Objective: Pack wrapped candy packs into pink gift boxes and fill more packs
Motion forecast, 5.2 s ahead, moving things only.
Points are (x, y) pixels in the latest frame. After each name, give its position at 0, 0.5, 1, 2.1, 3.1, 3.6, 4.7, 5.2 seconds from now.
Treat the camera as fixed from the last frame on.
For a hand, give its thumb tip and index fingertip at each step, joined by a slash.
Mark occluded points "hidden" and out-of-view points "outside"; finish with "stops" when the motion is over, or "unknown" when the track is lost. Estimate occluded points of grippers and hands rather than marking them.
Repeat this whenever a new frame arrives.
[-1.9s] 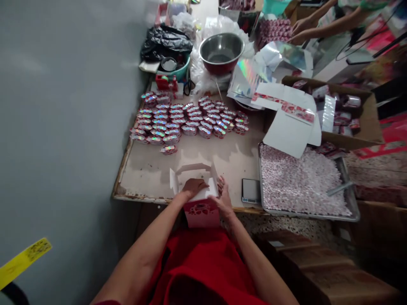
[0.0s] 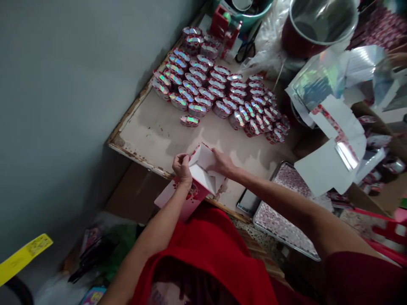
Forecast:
pink strawberry gift box: (194, 182) (205, 206) (212, 216) (309, 184) (234, 146) (230, 151) (233, 155) (239, 158)
left hand: (187, 156)/(187, 157) (201, 178)/(200, 177) (207, 184)/(204, 182) (364, 114)/(331, 103) (227, 156)/(229, 157) (227, 160)/(229, 161) (230, 158)/(234, 157) (224, 145)/(220, 133)
right hand: (208, 170)/(210, 154) (214, 208)/(223, 192) unknown

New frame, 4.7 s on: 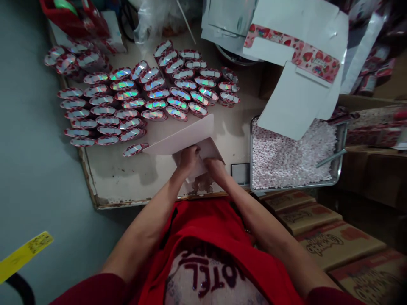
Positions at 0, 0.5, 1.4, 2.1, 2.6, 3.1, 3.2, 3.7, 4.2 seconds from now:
pink strawberry gift box: (196, 152) (199, 156) (221, 139) (221, 139) (221, 139) (221, 139) (221, 139) (221, 139) (220, 133)
bunch of shiny candy packs: (134, 145) (134, 145) (133, 143) (167, 160) (222, 140) (229, 139) (229, 139) (226, 136) (228, 136)
bunch of shiny candy packs: (108, 136) (108, 136) (104, 139) (107, 133) (115, 140) (168, 152) (206, 151) (210, 136) (210, 140)
left hand: (195, 156)/(200, 151) (175, 157)/(164, 147) (109, 142)/(113, 132) (126, 142)/(121, 131) (131, 145)/(121, 136) (178, 154)/(159, 137) (210, 155)/(197, 137) (213, 148)/(216, 137) (213, 150)/(209, 146)
right hand: (208, 165)/(205, 165) (198, 167)/(196, 163) (137, 150)/(132, 132) (163, 163)/(166, 150) (219, 148)/(223, 132) (227, 147)/(236, 131) (230, 147)/(240, 131) (227, 141)/(222, 135) (214, 139)/(209, 134)

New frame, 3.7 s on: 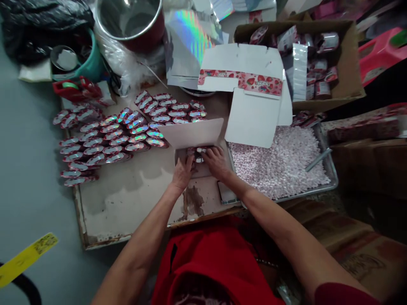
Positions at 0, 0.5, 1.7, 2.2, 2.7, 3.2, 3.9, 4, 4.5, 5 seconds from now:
bunch of shiny candy packs: (136, 143) (136, 143) (136, 143) (136, 143) (119, 156) (127, 155) (177, 176) (186, 179) (192, 171) (166, 205)
bunch of shiny candy packs: (156, 139) (156, 139) (156, 139) (156, 139) (156, 139) (140, 144) (186, 177) (203, 174) (210, 169) (180, 202)
left hand: (195, 169)/(195, 157) (193, 170)/(189, 167) (178, 169)/(180, 157) (123, 168)/(108, 154) (122, 160)/(117, 148) (131, 159)/(120, 149) unknown
right hand: (205, 160)/(200, 155) (192, 160)/(187, 156) (203, 159)/(203, 157) (164, 174)/(161, 168) (145, 155)/(141, 140) (140, 154)/(136, 140) (184, 185)/(184, 166) (201, 181)/(200, 165) (211, 173)/(206, 162) (220, 159)/(221, 148)

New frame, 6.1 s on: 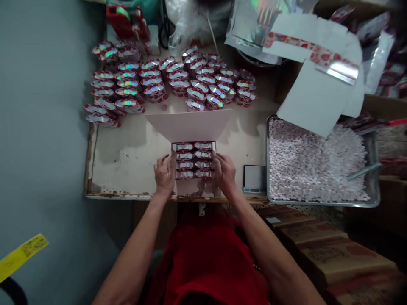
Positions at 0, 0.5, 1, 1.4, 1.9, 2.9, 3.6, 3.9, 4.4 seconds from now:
pink strawberry gift box: (194, 156) (195, 155) (196, 166) (200, 151) (187, 145) (190, 144) stops
left hand: (180, 160)/(176, 151) (179, 153)/(171, 139) (188, 172)/(187, 151) (193, 168)/(190, 140) (209, 176)/(207, 168) (182, 157)/(175, 146) (184, 156)/(178, 149) (183, 157)/(176, 151) (178, 154)/(178, 149)
right hand: (212, 160)/(210, 151) (210, 156)/(219, 141) (206, 176)/(205, 157) (187, 173)/(189, 148) (192, 160)/(187, 137) (192, 159)/(185, 140) (193, 158)/(183, 141) (196, 159)/(185, 144) (174, 157)/(171, 154)

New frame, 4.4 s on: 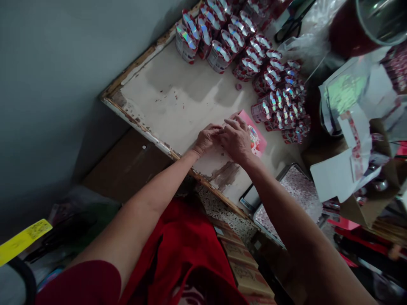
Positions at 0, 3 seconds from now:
pink strawberry gift box: (243, 138) outside
left hand: (224, 136)/(225, 132) outside
right hand: (221, 136)/(219, 131) outside

